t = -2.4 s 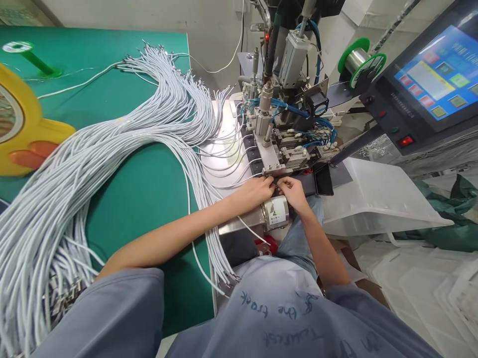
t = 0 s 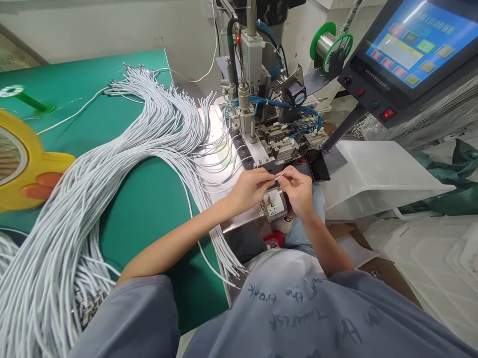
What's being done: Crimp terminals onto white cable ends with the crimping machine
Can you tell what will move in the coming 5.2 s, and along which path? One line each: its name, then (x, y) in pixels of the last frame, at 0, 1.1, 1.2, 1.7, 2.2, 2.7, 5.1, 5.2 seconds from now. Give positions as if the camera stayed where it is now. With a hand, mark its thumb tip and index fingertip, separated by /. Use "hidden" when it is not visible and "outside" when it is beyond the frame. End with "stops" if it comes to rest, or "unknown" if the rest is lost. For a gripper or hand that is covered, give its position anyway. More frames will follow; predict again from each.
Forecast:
white cable: (275, 177) (272, 179) (272, 179) (266, 177) (267, 179) (267, 179) (239, 162) (239, 162)
white cable: hidden hidden hidden hidden hidden hidden (245, 201) (245, 192)
left hand: (274, 182)/(278, 184) (268, 181)/(268, 187) (266, 183)/(266, 189) (259, 185)/(261, 189) (260, 185)/(265, 183) (259, 185)/(264, 184) (289, 205)/(289, 200) (279, 194)/(286, 189)
right hand: (278, 177)/(275, 178) (275, 175)/(274, 183) (275, 176)/(273, 182) (273, 177)/(273, 181) (271, 178)/(273, 181) (269, 175)/(273, 181) (272, 204)/(272, 204) (275, 196)/(276, 197)

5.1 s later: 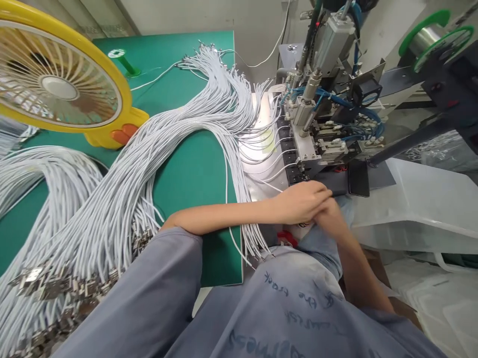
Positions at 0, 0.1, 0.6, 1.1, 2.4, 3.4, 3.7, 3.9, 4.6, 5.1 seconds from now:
white cable: (278, 189) (280, 180) (317, 169) (315, 169) (305, 170) (304, 173) (287, 161) (284, 155) (283, 150) (283, 150)
white cable: hidden hidden hidden hidden hidden hidden hidden hidden (268, 227) (324, 183)
left hand: (325, 204)/(325, 199) (317, 190)/(324, 188) (313, 171)/(317, 177) (308, 172)/(311, 177) (296, 175)/(299, 178) (289, 177)/(291, 181) (284, 174)/(285, 181) (279, 169)/(281, 175) (311, 194)/(305, 194) (318, 183)/(322, 184)
right hand: (303, 198)/(303, 199) (309, 192)/(310, 194) (322, 166)/(318, 169) (318, 169)/(315, 174) (309, 174)/(308, 176) (306, 170)/(310, 179) (322, 174)/(322, 183) (291, 208)/(289, 214) (276, 219)/(269, 219) (327, 183)/(329, 179)

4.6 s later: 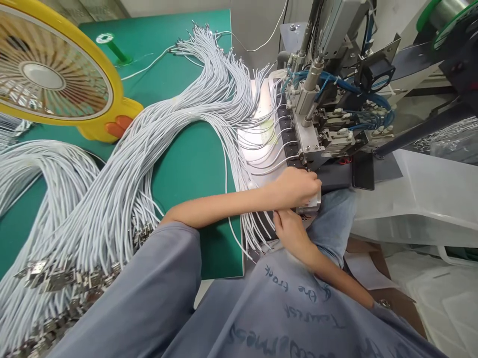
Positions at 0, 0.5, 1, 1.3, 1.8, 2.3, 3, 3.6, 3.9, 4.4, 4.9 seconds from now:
white cable: (269, 221) (331, 175) (339, 175) (337, 176) (325, 172) (314, 165) (312, 163) (295, 148) (288, 143) stops
white cable: hidden (282, 211) (282, 211) (282, 211) (282, 211) (282, 211) (282, 211) (282, 211) (277, 215) (286, 171) (337, 169)
left hand: (314, 187)/(308, 188) (321, 176)/(326, 177) (328, 176)/(324, 184) (327, 179)/(323, 187) (310, 173)/(308, 179) (301, 168)/(296, 173) (296, 170)/(304, 170) (284, 167)/(284, 173) (282, 162)/(283, 166) (328, 190)/(330, 184) (324, 176)/(329, 180)
right hand: (277, 213)/(270, 213) (331, 176)/(333, 172) (332, 176)/(327, 173) (329, 175)/(323, 179) (325, 172)/(322, 183) (317, 165)/(312, 168) (311, 165)/(311, 170) (330, 166)/(325, 175) (277, 213)/(277, 222) (309, 195)/(309, 201) (332, 173)/(329, 175)

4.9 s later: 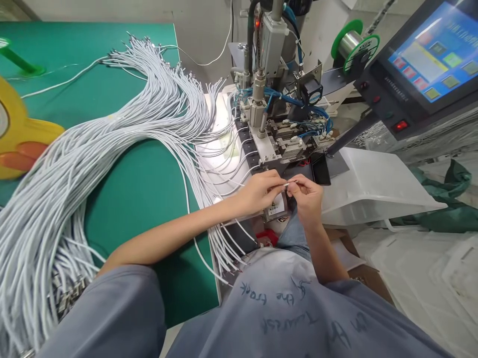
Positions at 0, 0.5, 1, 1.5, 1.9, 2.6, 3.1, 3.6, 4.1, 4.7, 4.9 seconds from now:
white cable: (287, 184) (288, 185) (288, 186) (285, 183) (281, 179) (272, 175) (271, 175) (271, 176) (251, 165) (248, 173) (248, 173)
white cable: (246, 233) (246, 233) (246, 233) (246, 233) (246, 233) (246, 233) (246, 233) (246, 233) (246, 233) (241, 188) (289, 182)
left hand: (284, 186)/(289, 190) (282, 186)/(287, 193) (283, 186)/(286, 194) (276, 182)/(279, 188) (277, 184)/(274, 189) (262, 181)/(265, 182) (262, 182)/(268, 181) (261, 183)/(264, 184) (250, 181)/(252, 185) (286, 198)/(292, 194) (280, 185)/(285, 183)
right hand: (289, 183)/(288, 185) (289, 183)/(286, 186) (290, 183)/(287, 185) (288, 183)/(289, 194) (287, 177)/(281, 183) (275, 175)/(275, 179) (274, 175)/(275, 179) (273, 173)/(277, 181) (288, 183)/(285, 192) (275, 205)/(273, 209) (288, 183)/(289, 181)

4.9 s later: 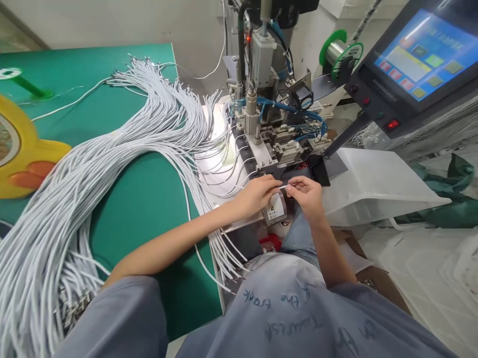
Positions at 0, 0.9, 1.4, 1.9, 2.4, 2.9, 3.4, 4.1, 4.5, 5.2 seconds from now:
white cable: (283, 187) (279, 183) (278, 181) (276, 181) (270, 179) (271, 180) (270, 178) (246, 164) (245, 167) (244, 164)
white cable: hidden hidden hidden hidden hidden hidden hidden hidden (236, 233) (282, 184)
left hand: (278, 189)/(284, 186) (272, 184)/(272, 188) (270, 184)/(271, 189) (270, 185)/(274, 188) (259, 186)/(262, 188) (260, 186)/(267, 186) (260, 187)/(267, 186) (246, 182)/(249, 185) (255, 186)/(256, 190) (276, 186)/(283, 189)
right hand: (286, 186)/(288, 185) (282, 184)/(279, 188) (280, 182)/(276, 187) (278, 178)/(275, 185) (274, 179)/(273, 182) (274, 180)/(274, 183) (272, 177)/(273, 181) (270, 207)/(269, 213) (241, 242)/(240, 252) (284, 182)/(283, 184)

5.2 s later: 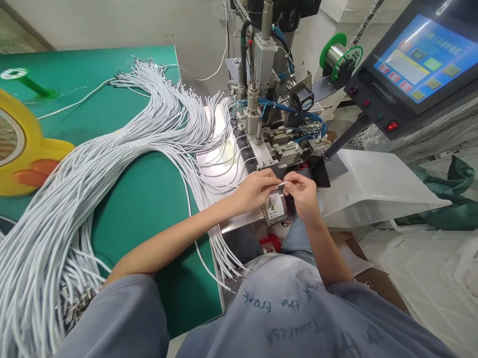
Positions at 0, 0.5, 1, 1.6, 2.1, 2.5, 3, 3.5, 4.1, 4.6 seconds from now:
white cable: (282, 183) (283, 183) (280, 183) (280, 186) (279, 186) (278, 183) (275, 184) (270, 181) stops
left hand: (276, 186)/(283, 189) (272, 187)/(281, 190) (277, 187)/(281, 190) (275, 186)/(280, 188) (280, 189)/(280, 194) (271, 185)/(273, 189) (272, 188)/(268, 194) (265, 185)/(266, 184) (261, 187)/(267, 184) (262, 187)/(267, 184)
right hand: (284, 182)/(283, 184) (285, 183)/(283, 187) (283, 183)/(278, 186) (284, 185)/(280, 189) (282, 184)/(277, 184) (282, 183)/(279, 189) (278, 181)/(275, 188) (274, 179)/(273, 183) stops

